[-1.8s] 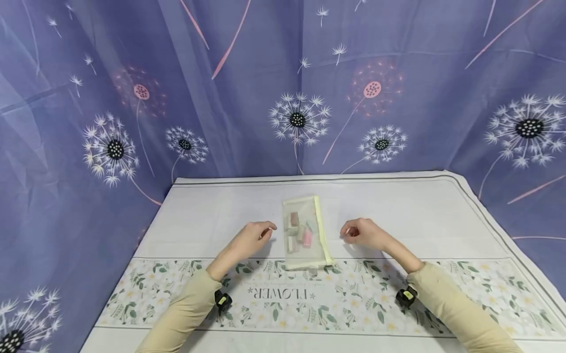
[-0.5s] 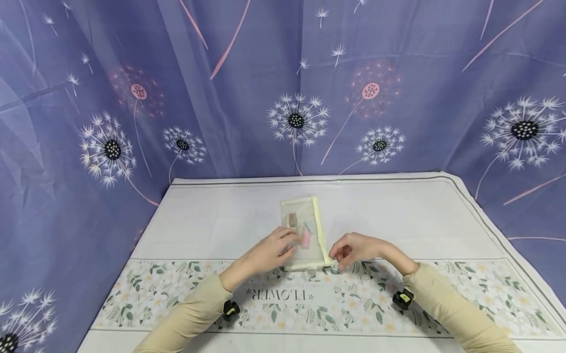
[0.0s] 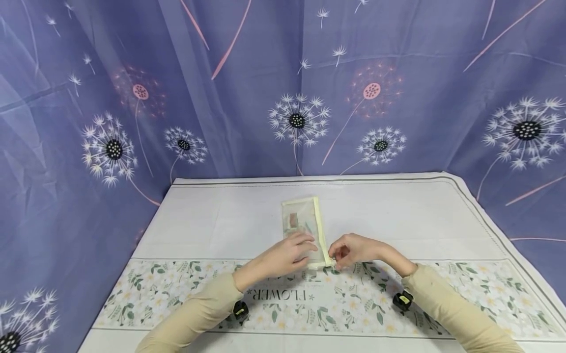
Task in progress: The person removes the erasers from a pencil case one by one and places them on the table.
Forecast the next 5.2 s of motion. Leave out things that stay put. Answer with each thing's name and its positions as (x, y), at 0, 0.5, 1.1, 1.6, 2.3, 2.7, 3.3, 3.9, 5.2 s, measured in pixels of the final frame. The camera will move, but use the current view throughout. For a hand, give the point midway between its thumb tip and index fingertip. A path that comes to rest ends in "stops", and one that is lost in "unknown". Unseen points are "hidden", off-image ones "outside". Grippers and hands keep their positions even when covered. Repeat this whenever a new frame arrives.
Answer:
left hand: (316, 254) (328, 266) (327, 265) (326, 265) (324, 266) (324, 266) (325, 267) (330, 264) (333, 268)
right hand: (335, 266) (334, 265) (336, 265) (338, 268) (336, 256) (335, 253) (333, 244) (335, 243) (331, 220)

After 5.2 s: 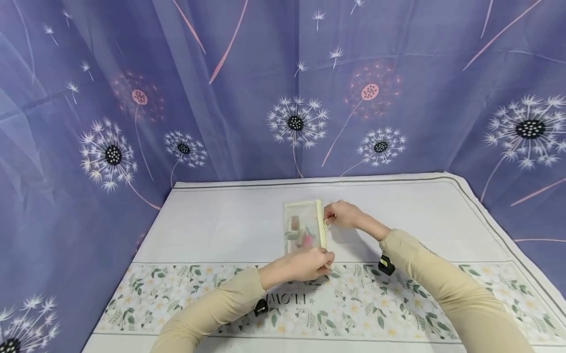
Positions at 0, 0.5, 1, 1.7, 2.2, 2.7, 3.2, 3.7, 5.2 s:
left hand: (332, 271) (332, 270) (331, 270) (332, 269) (334, 267) (337, 266) (337, 260) (335, 248) (329, 235)
right hand: (331, 223) (331, 212) (332, 204) (339, 205) (339, 206) (339, 210) (339, 215) (335, 221) (329, 241)

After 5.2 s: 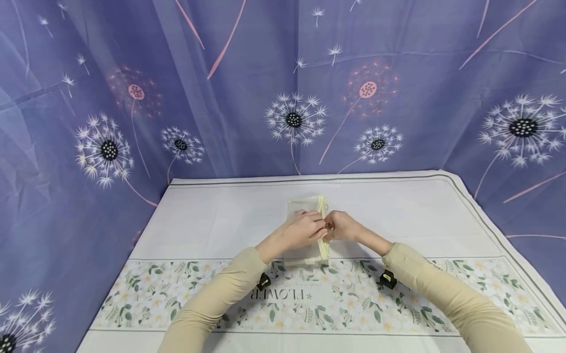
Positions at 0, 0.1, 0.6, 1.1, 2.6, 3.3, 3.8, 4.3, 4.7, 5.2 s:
light blue eraser: (313, 227) (313, 227) (313, 227) (313, 227) (313, 225) (314, 226) (317, 226) (322, 224) stops
left hand: (327, 232) (325, 230) (312, 225) (300, 223) stops
right hand: (326, 237) (325, 238) (326, 235) (326, 234) (314, 228) (317, 228) (319, 226) (325, 225) stops

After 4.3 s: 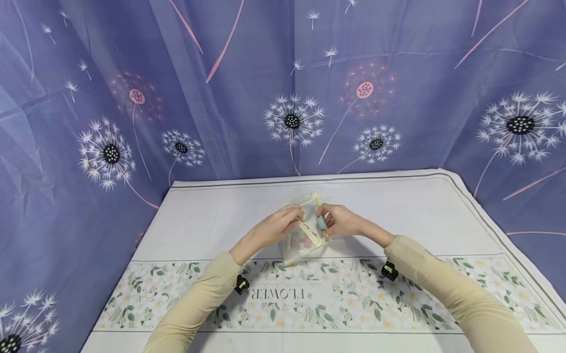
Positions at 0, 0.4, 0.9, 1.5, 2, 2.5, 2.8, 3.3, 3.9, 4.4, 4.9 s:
light blue eraser: (321, 224) (322, 223) (324, 222) (329, 219) (337, 217) (344, 213) (349, 212) stops
right hand: (324, 224) (326, 224) (327, 223) (331, 221) (340, 219) (348, 214) (352, 214) (355, 216) (349, 210) (335, 217) (325, 225)

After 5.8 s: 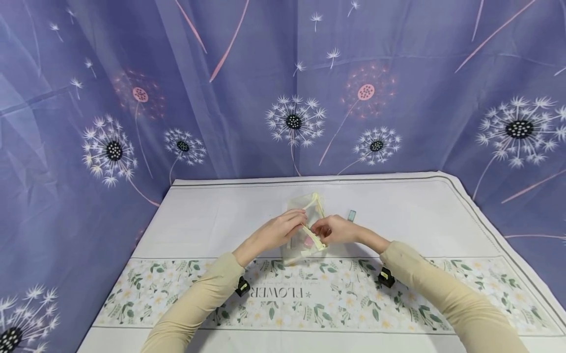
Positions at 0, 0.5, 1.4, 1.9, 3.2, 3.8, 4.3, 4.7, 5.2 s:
pink eraser: (309, 241) (309, 241) (311, 243) (313, 241) (327, 233) (332, 233) (335, 235) (338, 234) (340, 234)
right hand: (319, 236) (320, 238) (320, 242) (322, 240) (334, 234) (338, 235) (342, 235) (344, 234) (347, 233)

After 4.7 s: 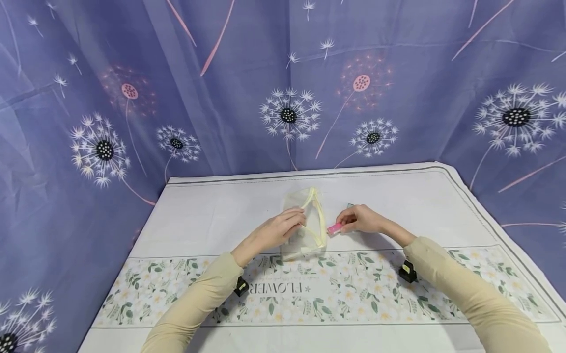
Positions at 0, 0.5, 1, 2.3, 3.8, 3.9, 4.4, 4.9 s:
right hand: (342, 228) (344, 228) (346, 229) (336, 224) (316, 226) (315, 226) (311, 224) (310, 229)

